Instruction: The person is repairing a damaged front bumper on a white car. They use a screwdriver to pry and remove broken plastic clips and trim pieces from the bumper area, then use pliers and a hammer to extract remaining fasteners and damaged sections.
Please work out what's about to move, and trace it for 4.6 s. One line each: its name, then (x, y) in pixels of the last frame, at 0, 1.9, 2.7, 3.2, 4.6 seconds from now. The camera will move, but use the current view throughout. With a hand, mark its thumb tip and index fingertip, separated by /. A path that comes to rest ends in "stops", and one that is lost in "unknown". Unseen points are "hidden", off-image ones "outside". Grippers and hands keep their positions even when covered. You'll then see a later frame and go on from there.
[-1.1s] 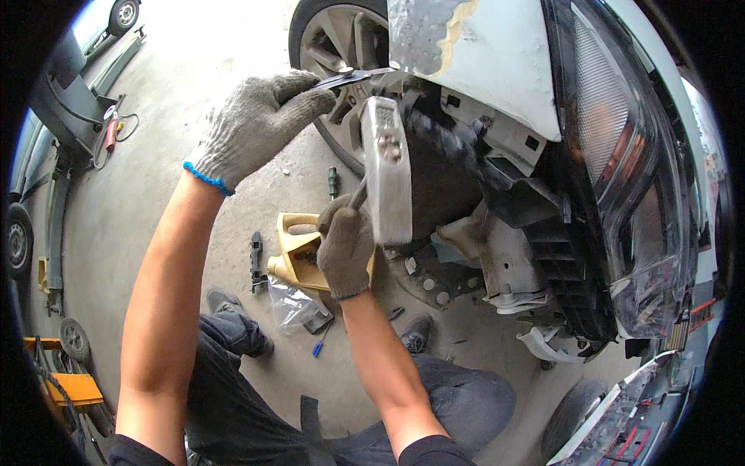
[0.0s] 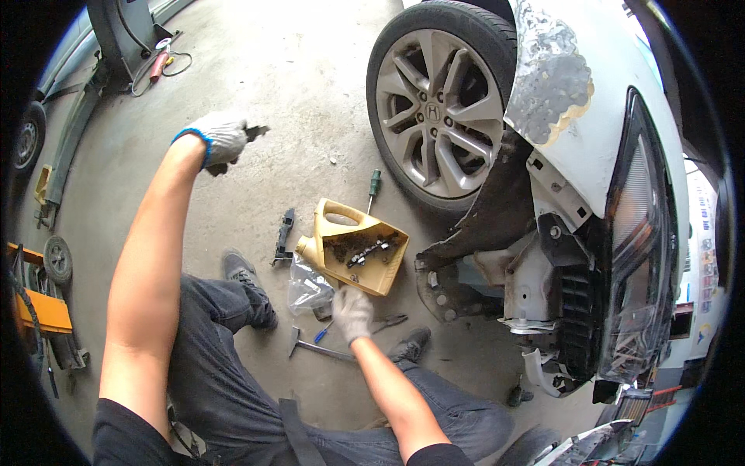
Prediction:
black plastic bumper bracket: (370, 250) (427, 328) (412, 323) (417, 328) (412, 330)
flat metal pry tool: (239, 146) (318, 340) stops
left hand: (226, 148)/(231, 147) (512, 155)/(513, 150) (512, 173)/(515, 151) (516, 154)/(515, 136) (519, 148)/(499, 135)
right hand: (332, 297)/(340, 291) (454, 350)/(453, 329) (446, 348)/(444, 326) (445, 352)/(444, 327) (433, 353)/(438, 332)

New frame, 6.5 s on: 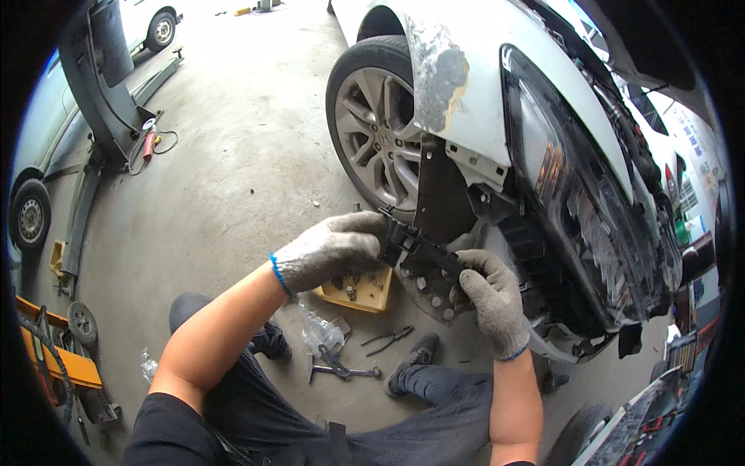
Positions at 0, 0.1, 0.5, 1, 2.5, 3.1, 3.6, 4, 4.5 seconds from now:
black plastic bumper bracket: (421, 248) (423, 247) (426, 250) (438, 248) (410, 345) (417, 372) (372, 393) (339, 356) (336, 351)
left hand: (376, 245)/(389, 231) (384, 253)/(396, 232) (384, 260)/(399, 240) (390, 266)/(405, 247) (401, 363)/(421, 322) (397, 379)/(407, 354) (407, 378)/(421, 364) (403, 349)/(419, 353) (384, 331)/(396, 344)
right hand: (464, 275)/(458, 261) (465, 273)/(458, 257) (466, 273)/(461, 257) (476, 269)/(475, 254) (399, 366)/(428, 352) (407, 387)/(433, 369) (413, 371)/(431, 359) (424, 353)/(439, 351) (427, 351)/(436, 344)

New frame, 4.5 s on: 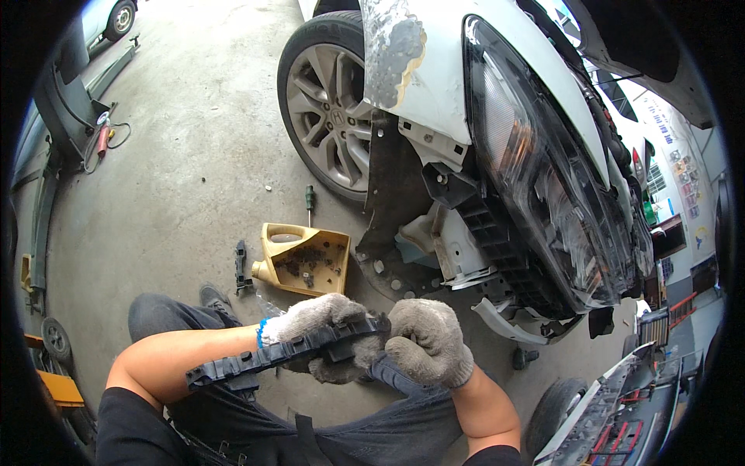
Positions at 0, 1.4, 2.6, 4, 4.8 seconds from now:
black plastic bumper bracket: (289, 352) (280, 180) (270, 216) (313, 273) (316, 288)
pliers: (336, 329) (336, 329) (346, 314) (267, 271) (337, 278)
left hand: (339, 325)/(352, 338) (295, 194)/(269, 186) (273, 233)/(259, 222) (310, 294)/(317, 269) (304, 295)/(305, 280)
right hand: (384, 349)/(394, 340) (339, 329)/(346, 325) (330, 332)/(346, 333) (368, 362)/(366, 314) (370, 357)/(364, 319)

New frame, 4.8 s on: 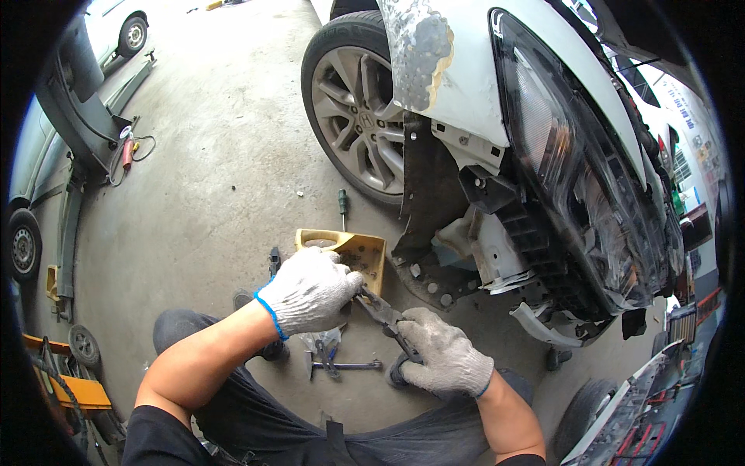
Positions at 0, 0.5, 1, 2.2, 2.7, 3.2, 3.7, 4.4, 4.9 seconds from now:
black plastic bumper bracket: (353, 297) (353, 306) (367, 267) (373, 254) (362, 260) (362, 264) (360, 262) (361, 265) (361, 284)
pliers: (387, 318) (386, 323) (432, 282) (444, 257) (403, 283) (403, 289) (404, 293) (399, 297) (401, 313)
left hand: (341, 304)/(341, 289) (343, 313)/(346, 296) (365, 222)/(361, 225) (368, 233)/(380, 219) (349, 264)/(372, 246) (348, 268)/(374, 248) (353, 269)/(369, 250) (349, 273)/(367, 255) (346, 294)/(360, 280)
right hand: (407, 365)/(401, 327) (411, 357)/(410, 339) (437, 339)/(427, 311) (452, 317)/(443, 279) (428, 334)/(419, 297) (419, 349)/(420, 305) (415, 358)/(426, 310) (421, 352)/(420, 312) (431, 353)/(424, 329)

